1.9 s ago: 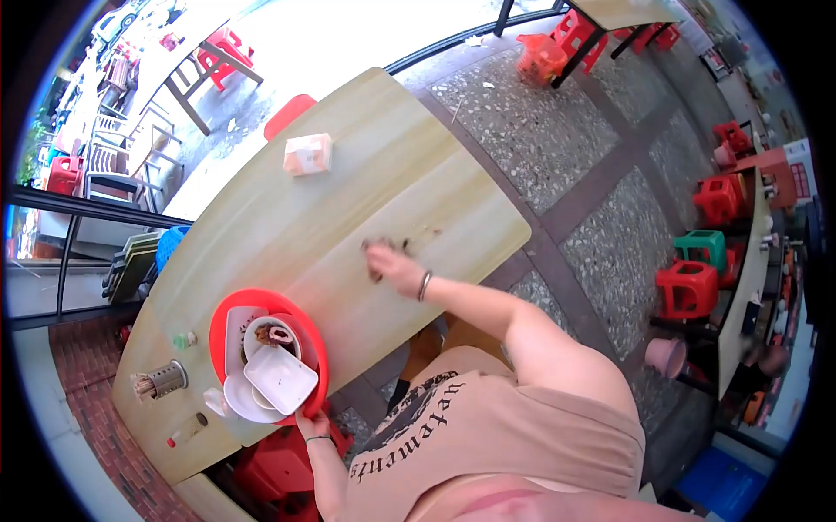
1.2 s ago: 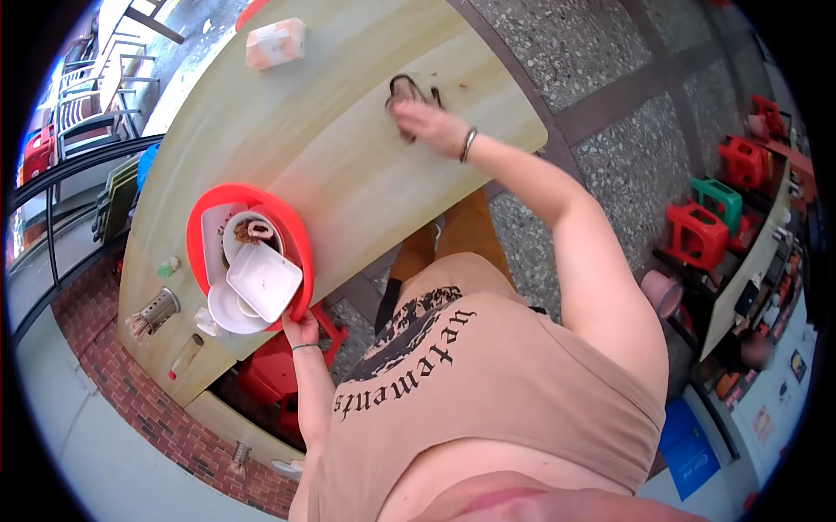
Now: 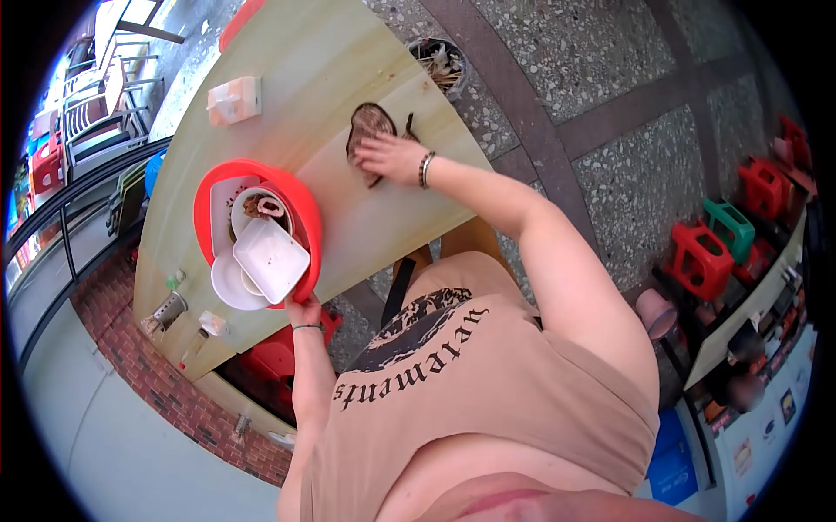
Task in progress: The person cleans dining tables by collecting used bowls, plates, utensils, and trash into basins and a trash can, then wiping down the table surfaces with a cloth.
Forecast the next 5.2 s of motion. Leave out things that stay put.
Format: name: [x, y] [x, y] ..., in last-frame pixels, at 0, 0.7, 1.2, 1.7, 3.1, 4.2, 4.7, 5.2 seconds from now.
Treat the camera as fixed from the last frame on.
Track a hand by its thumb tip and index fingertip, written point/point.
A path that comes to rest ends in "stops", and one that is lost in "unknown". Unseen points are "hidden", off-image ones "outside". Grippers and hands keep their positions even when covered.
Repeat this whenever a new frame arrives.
red plastic basin of dirty dishes: [257, 234] [258, 233] [264, 229] [327, 184] hidden hidden hidden hidden
brown striped cleaning cloth: [372, 134] [381, 98] [441, 63] [592, 109] hidden hidden hidden hidden
left hand: [290, 285]/[294, 277] [290, 285]/[294, 278] [290, 283]/[296, 277] [374, 237]/[373, 227] unknown
right hand: [382, 167]/[368, 160] [381, 127]/[367, 119] [451, 74]/[452, 72] [613, 91]/[605, 90] unknown

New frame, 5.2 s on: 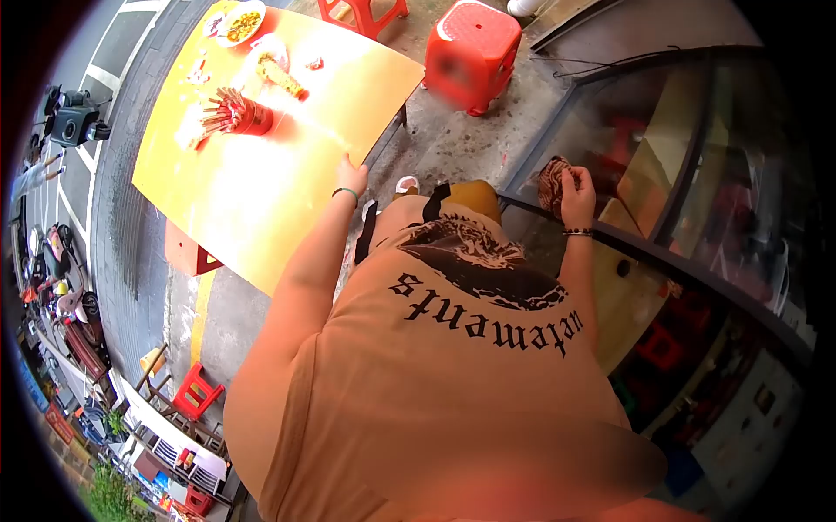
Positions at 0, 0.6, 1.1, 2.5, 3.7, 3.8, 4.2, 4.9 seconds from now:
brown striped cleaning cloth: [554, 185] [553, 35] [489, 22] [325, 98] stops
large white soup bowl: [242, 25] [242, 25] [242, 25] [242, 25] [239, 30] [238, 30] [243, 24] [308, 28]
small white sauce dish: [216, 23] [216, 23] [216, 23] [216, 23] [222, 25] [214, 29] [315, 103] [354, 149]
metal spoon: hidden hidden hidden [210, 34] [209, 33] [214, 31] [220, 26] [267, 27]
left hand: [360, 170]/[344, 158] [395, 126]/[368, 115] [388, 123]/[367, 112] [382, 105]/[364, 114] [259, 25]/[259, 33] [253, 27]/[251, 34] [258, 17]/[250, 28] [337, 27]/[331, 35]
right hand: [565, 170]/[565, 174] [556, 9]/[559, 14] [477, 2]/[482, 5] [249, 46]/[248, 51] [217, 15]/[216, 12] [214, 20]/[214, 17] [284, 78]/[284, 79] [226, 53]/[229, 56]

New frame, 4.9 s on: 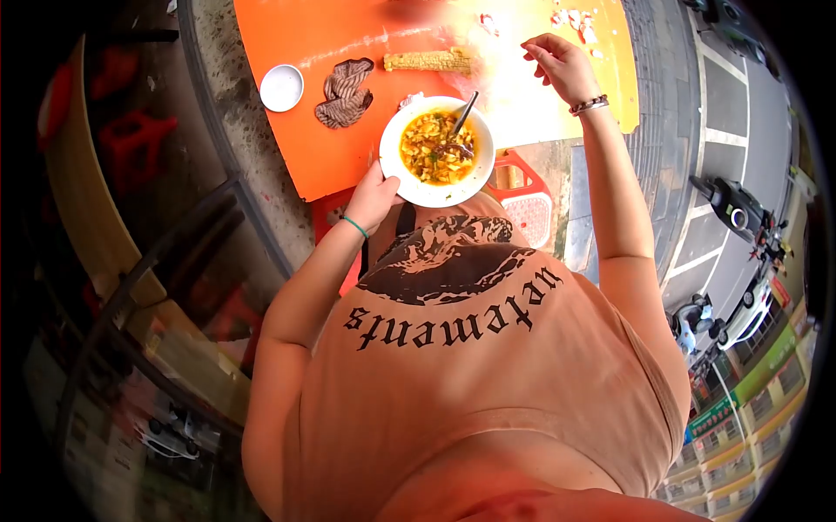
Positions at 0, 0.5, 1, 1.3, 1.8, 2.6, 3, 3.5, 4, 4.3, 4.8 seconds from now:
brown striped cleaning cloth: [345, 94] [345, 94] [351, 86] [356, 94] [623, 36] outside [461, 32] [527, 80] outside [516, 68] [513, 107]
large white soup bowl: [438, 150] [350, 159] [360, 160] [376, 168] [412, 162] [470, 217] [472, 196] [519, 171] [544, 163] [543, 169] [543, 177]
metal spoon: [462, 117] [344, 122] [350, 121] [365, 130] [394, 124] [448, 203] [450, 183] [500, 159] [521, 153] [522, 158] [522, 165]
crumpled white tissue: [410, 100] [418, 96] [352, 154] [348, 178] [370, 175] [450, 227] [458, 196] [497, 169] [514, 164] stops
crumpled white tissue: [490, 23] [490, 23] [490, 23] [490, 23] [490, 23] [490, 23] [456, 59] [512, 130] [512, 130] [512, 130] [518, 169]
pile of eggshell scraps: [576, 23] [576, 23] [576, 23] [576, 23] [576, 23] outside [509, 14] [559, 43] [537, 27] [520, 102] [562, 133]
left hand: [400, 177]/[403, 161] [338, 194]/[334, 175] [344, 201]/[335, 177] [353, 219]/[339, 191] [391, 222]/[378, 197] [477, 250]/[462, 240] [482, 222]/[468, 210] [524, 194]/[509, 183] [548, 181]/[530, 174] [547, 182]/[528, 179] [547, 188]/[529, 181]
right hand: [521, 51]/[515, 51] [413, 100]/[416, 92] [365, 91]/[357, 76] [382, 95]/[372, 79] [628, 31]/[626, 26] [501, 7]/outside [458, 42]/[442, 41] [545, 67]/[528, 65] [539, 0]/outside [523, 76]/[510, 71] [531, 92]/[519, 97]

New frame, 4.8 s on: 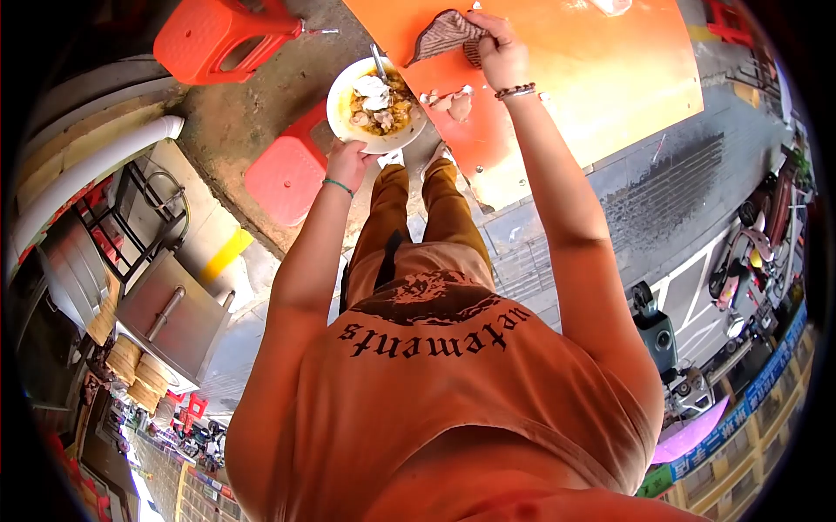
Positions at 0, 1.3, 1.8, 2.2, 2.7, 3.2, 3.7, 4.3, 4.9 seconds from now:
brown striped cleaning cloth: [451, 37] [435, 94] [568, 117] [491, 137] [579, 118] [499, 112] [562, 112] [552, 79] [538, 42]
large white soup bowl: [376, 106] [394, 131] [393, 145] [393, 150] [390, 150] [366, 149] [282, 86] outside outside
metal spoon: [379, 63] [398, 86] [398, 105] [399, 111] [395, 110] [358, 103] [255, 35] outside outside
crumpled white tissue: [371, 87] [387, 113] [387, 127] [390, 132] [385, 133] [355, 130] [260, 74] outside outside
pile of eggshell scraps: [451, 103] [419, 132] [400, 162] [394, 165] [394, 167] [372, 165] [294, 106] outside outside
left hand: [364, 144]/[363, 124] [375, 167]/[370, 144] [371, 179]/[368, 155] [371, 183]/[369, 160] [367, 183]/[367, 165] [347, 188]/[349, 166] [271, 141]/[272, 116] outside outside
right hand: [483, 38]/[469, 20] [452, 111]/[452, 98] [565, 128]/[575, 119] [516, 141]/[517, 131] [576, 131]/[584, 124] [498, 118]/[507, 98] [564, 116]/[566, 101] outside outside

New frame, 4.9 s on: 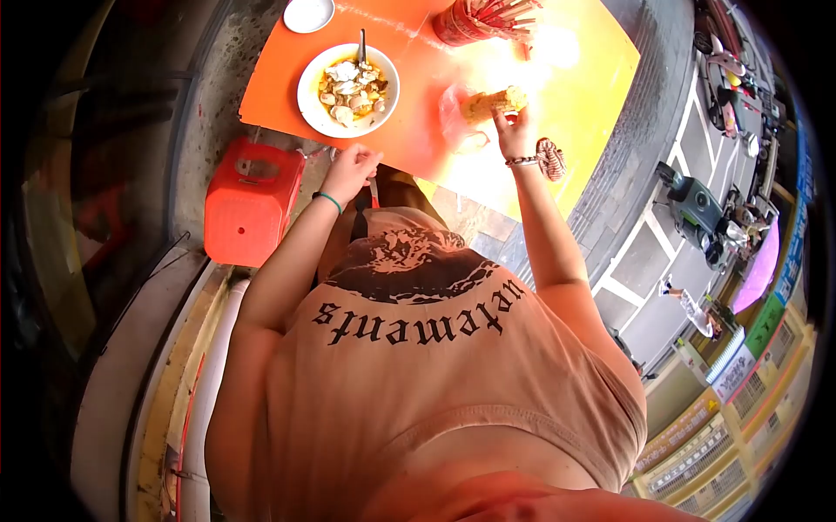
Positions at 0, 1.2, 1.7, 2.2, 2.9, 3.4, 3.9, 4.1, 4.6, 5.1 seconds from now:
large white soup bowl: [349, 90] [349, 90] [349, 90] [349, 90] [349, 90] [350, 89] [448, 100] [496, 127] [489, 156] [482, 153]
metal spoon: [362, 48] [362, 48] [362, 56] [386, 68] [341, 7] [330, 21] stops
eaten corn cob: [495, 103] [467, 122] hidden hidden hidden hidden hidden hidden hidden hidden
clear plastic bag: [465, 117] [443, 137] [425, 132] [423, 134] [420, 139] [420, 139] [420, 139] [420, 139] [427, 116] [434, 133]
crumpled white tissue: [342, 72] [342, 72] [342, 72] [342, 72] [342, 72] [342, 73] [449, 71] [503, 106] hidden hidden
pile of eggshell scraps: [350, 107] [350, 107] [350, 107] [350, 107] [350, 107] [350, 107] [431, 120] [478, 138] [472, 167] hidden
left hand: [383, 159]/[376, 154] [421, 184]/[425, 172] [433, 170]/[424, 165] [416, 162]/[413, 154] [383, 151]/[363, 138] [319, 115]/[318, 103] [382, 103]/[377, 91] [423, 146]/[405, 142] [437, 117]/[430, 113] [444, 150]/[450, 144]
right hand: [492, 110]/[505, 99] [500, 156]/[494, 124] [357, 44]/[372, 33] [414, 64]/[409, 63] [391, 18]/[385, 18] [386, 62]/[387, 60] [497, 95]/[470, 88] [536, 132]/[516, 123] [523, 148]/[507, 145] [509, 153]/[502, 143]

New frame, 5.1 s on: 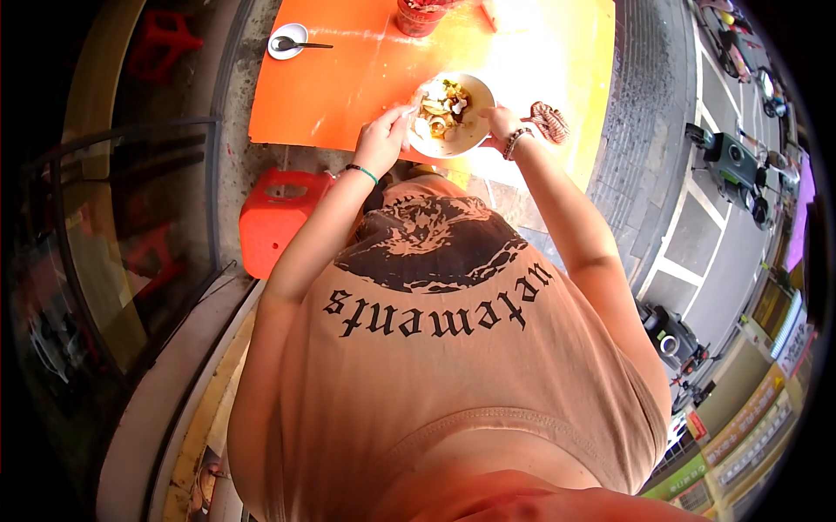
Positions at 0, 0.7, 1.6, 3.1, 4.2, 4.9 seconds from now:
large white soup bowl: [449, 115] [454, 79] [498, 59] stops
clear plastic bag: [414, 115] [414, 100] [402, 90] [411, 99] [412, 104] [421, 90]
left hand: [403, 116]/[411, 112] [376, 72]/[390, 65] [346, 63]/[351, 66] [418, 70]/[412, 69] [421, 73]/[425, 74] [473, 63]/[473, 59]
right hand: [477, 109]/[473, 104] [465, 66]/[473, 58] [454, 82]/[472, 86] [423, 70]/[421, 71] [433, 74]/[439, 71] [476, 83]/[473, 68]

